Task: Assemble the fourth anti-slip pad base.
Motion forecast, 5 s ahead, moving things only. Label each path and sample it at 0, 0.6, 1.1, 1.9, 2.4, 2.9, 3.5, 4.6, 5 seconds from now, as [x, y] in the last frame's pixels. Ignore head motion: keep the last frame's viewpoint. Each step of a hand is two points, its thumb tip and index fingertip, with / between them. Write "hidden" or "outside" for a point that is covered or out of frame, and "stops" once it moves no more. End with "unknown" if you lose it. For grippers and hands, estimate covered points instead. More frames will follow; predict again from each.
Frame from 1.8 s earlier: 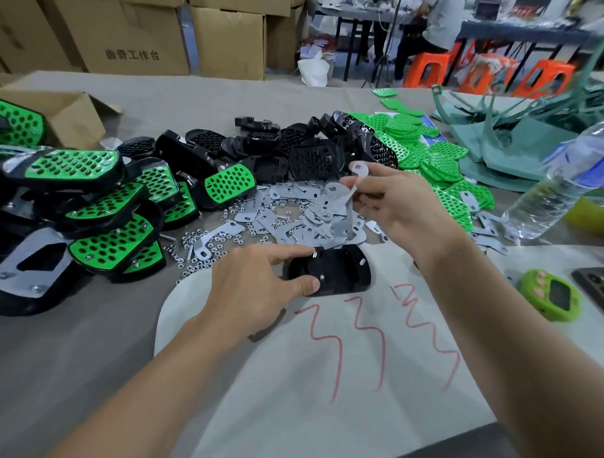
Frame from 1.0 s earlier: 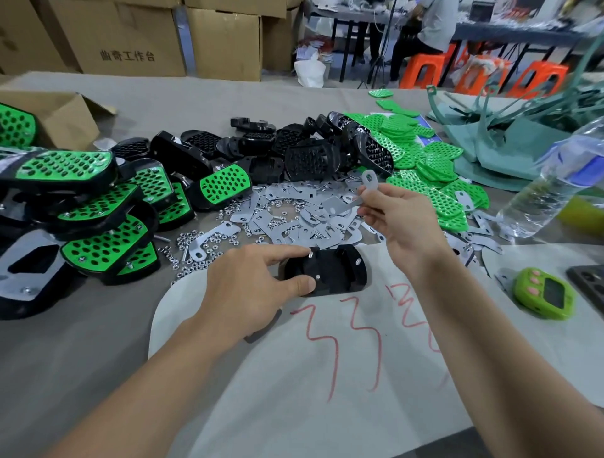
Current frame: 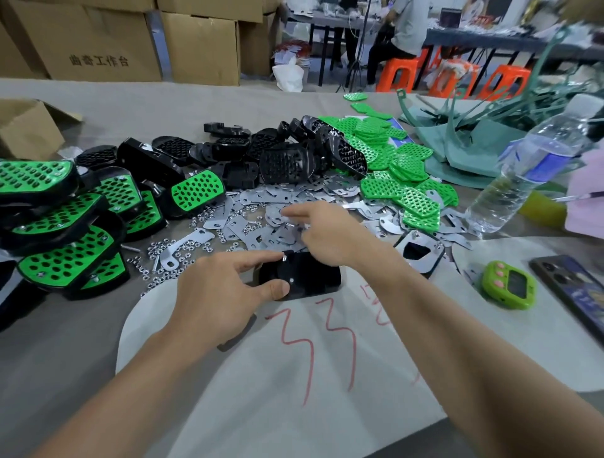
angled gray metal plate: hidden hidden hidden hidden hidden [308, 208] [318, 249] [309, 276] [309, 274]
right hand: [310, 230]/[283, 213] [360, 224]/[340, 225] [330, 220]/[329, 221] [343, 205]/[320, 190] [329, 220]/[303, 205] [326, 194]/[315, 194] [351, 227]/[338, 226] [327, 253]/[329, 256] [324, 246]/[330, 259]

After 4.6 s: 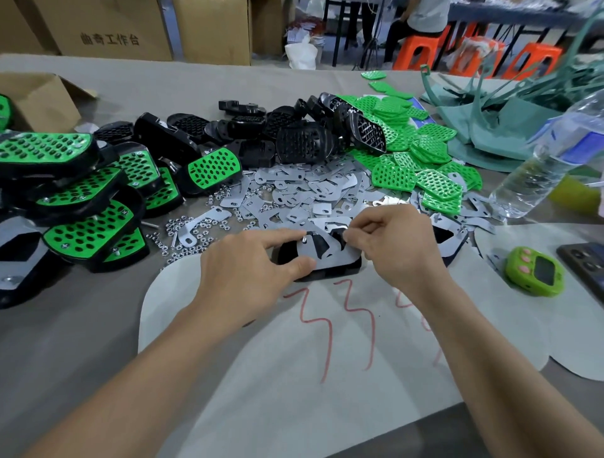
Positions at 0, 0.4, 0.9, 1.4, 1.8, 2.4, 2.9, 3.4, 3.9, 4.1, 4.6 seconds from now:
black plastic pad base: [319, 257] [318, 256] [319, 259] [312, 257] [310, 262] [317, 259] [312, 260] [319, 262] [296, 264] [299, 264] [290, 269]
angled gray metal plate: [327, 257] [327, 255] [327, 258] [321, 259] [314, 243] [330, 219] [312, 237] [323, 243] [302, 244] [305, 242] [298, 247]
curved gray metal plate: hidden hidden hidden hidden [325, 260] [328, 252] [329, 254] [331, 258] [302, 260] [303, 261] [293, 266]
left hand: [316, 251]/[304, 223] [316, 255]/[303, 226] [324, 265]/[304, 229] [321, 276]/[302, 221] [320, 281]/[304, 223] [323, 282]/[304, 217] [322, 280]/[304, 207] [327, 269]/[313, 231] [277, 261]/[291, 221] [282, 259]/[292, 220] [284, 263]/[287, 202]
right hand: [346, 233]/[348, 236] [343, 227]/[349, 240] [359, 246]/[346, 240] [342, 268]/[340, 251] [337, 249]/[329, 249] [351, 208]/[342, 214] [331, 227]/[326, 216] [346, 232]/[331, 231] [324, 262]/[326, 247] [329, 256]/[326, 244] [311, 268]/[321, 255]

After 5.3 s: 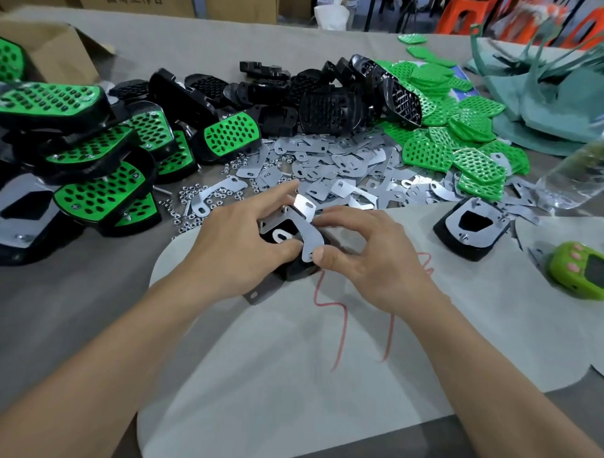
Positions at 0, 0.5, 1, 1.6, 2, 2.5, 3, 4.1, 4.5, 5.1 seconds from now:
black plastic pad base: [291, 246] [279, 239] [267, 222] [268, 219] [270, 219] [268, 221] [264, 223] [270, 223] [283, 229] [286, 230]
angled gray metal plate: [302, 225] [290, 219] [280, 211] [274, 211] [275, 211] [276, 212] [274, 215] [278, 214] [296, 220] [300, 227]
curved gray metal plate: [283, 235] [290, 225] [297, 214] hidden hidden hidden hidden [266, 226] [336, 222] [320, 206]
left hand: [297, 243]/[301, 176] [284, 234]/[263, 187] [278, 255]/[273, 229] [276, 245]/[271, 222] [275, 246]/[257, 236] [268, 245]/[276, 229] [268, 246]/[260, 219] [270, 252]/[267, 245] [277, 261]/[279, 256] [287, 259]/[283, 252]
right hand: [306, 248]/[312, 219] [307, 244]/[322, 232] [291, 240]/[299, 213] [284, 237]/[270, 220] [284, 231]/[272, 215] [285, 234]/[273, 215] [284, 240]/[265, 216] [305, 219]/[280, 189] [339, 228]/[332, 208] [289, 200]/[284, 189]

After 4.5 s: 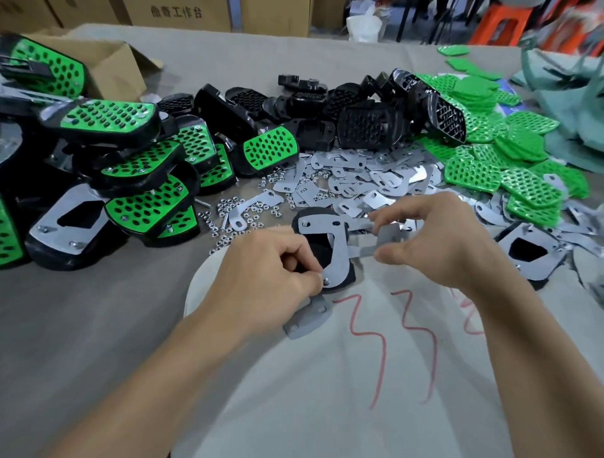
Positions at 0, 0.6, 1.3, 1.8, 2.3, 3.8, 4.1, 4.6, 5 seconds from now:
black plastic pad base: [323, 249] [325, 250] [321, 252] [322, 251] [325, 251] [308, 243] [306, 241] [307, 245] [316, 247]
angled gray metal plate: [336, 241] [340, 248] [338, 247] [340, 247] [342, 246] [322, 240] [322, 246] [323, 247] [332, 243]
curved gray metal plate: [377, 244] [362, 226] [341, 202] [360, 237] [382, 292] stops
left hand: [314, 281]/[318, 278] [324, 280]/[322, 274] [313, 240]/[309, 215] [318, 242]/[317, 207] [320, 241]/[325, 205] [305, 237]/[313, 201] [319, 221]/[313, 195] [320, 225]/[312, 197] [344, 271]/[322, 203]
right hand: [379, 250]/[373, 229] [328, 218]/[323, 206] [312, 224]/[320, 213] [318, 230]/[326, 211] [338, 238]/[325, 207] [320, 239]/[317, 234] [320, 244]/[316, 228] [329, 227]/[325, 238] [332, 219]/[340, 245]

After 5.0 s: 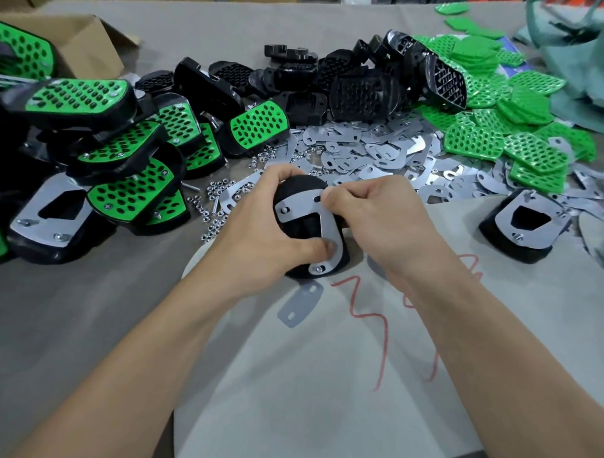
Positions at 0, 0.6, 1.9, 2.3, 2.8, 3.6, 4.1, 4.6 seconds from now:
black plastic pad base: [310, 227] [320, 230] [323, 244] [324, 242] [326, 242] [317, 230] [312, 230] [319, 250]
angled gray metal plate: [327, 221] [337, 230] [334, 243] [336, 241] [339, 240] [336, 229] [332, 231] [338, 249]
left hand: [340, 250]/[314, 179] [336, 266]/[324, 180] [328, 307]/[354, 218] [330, 306]/[354, 213] [338, 303]/[351, 209] [296, 201]/[306, 176] [293, 210]/[296, 178] [311, 263]/[305, 181]
right hand: [326, 196]/[336, 223] [336, 228]/[321, 213] [344, 231]/[350, 249] [339, 226]/[349, 247] [346, 220]/[340, 240] [341, 213]/[328, 224] [338, 214]/[321, 221] [343, 235]/[348, 250]

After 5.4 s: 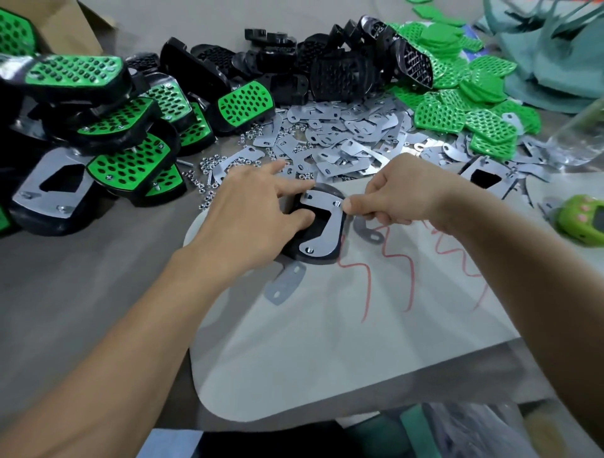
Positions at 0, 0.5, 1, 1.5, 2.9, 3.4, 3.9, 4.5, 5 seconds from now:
black plastic pad base: [316, 224] [342, 230] [343, 239] [345, 238] [342, 241] [341, 242] [342, 243] [349, 242] [348, 243]
angled gray metal plate: [331, 219] [355, 224] [358, 231] [359, 229] [354, 224] [352, 225] [357, 226] [365, 237] [367, 240]
curved gray metal plate: [366, 229] [373, 207] [383, 233] [391, 233] [320, 233] [325, 256] [329, 254] [338, 254] [341, 258]
left hand: [314, 210]/[312, 176] [335, 206]/[314, 221] [327, 218]/[324, 216] [287, 175]/[311, 149] [300, 220]/[316, 198] [311, 229]/[333, 208] [321, 222]/[344, 202] [338, 221]/[336, 211] [340, 221]/[337, 212]
right hand: [336, 203]/[370, 220] [389, 234]/[388, 232] [404, 207]/[377, 200] [423, 206]/[388, 203] [350, 230]/[340, 202] [354, 230]/[339, 205] [355, 232]/[339, 207] [373, 239]/[352, 205] [360, 284]/[345, 223]

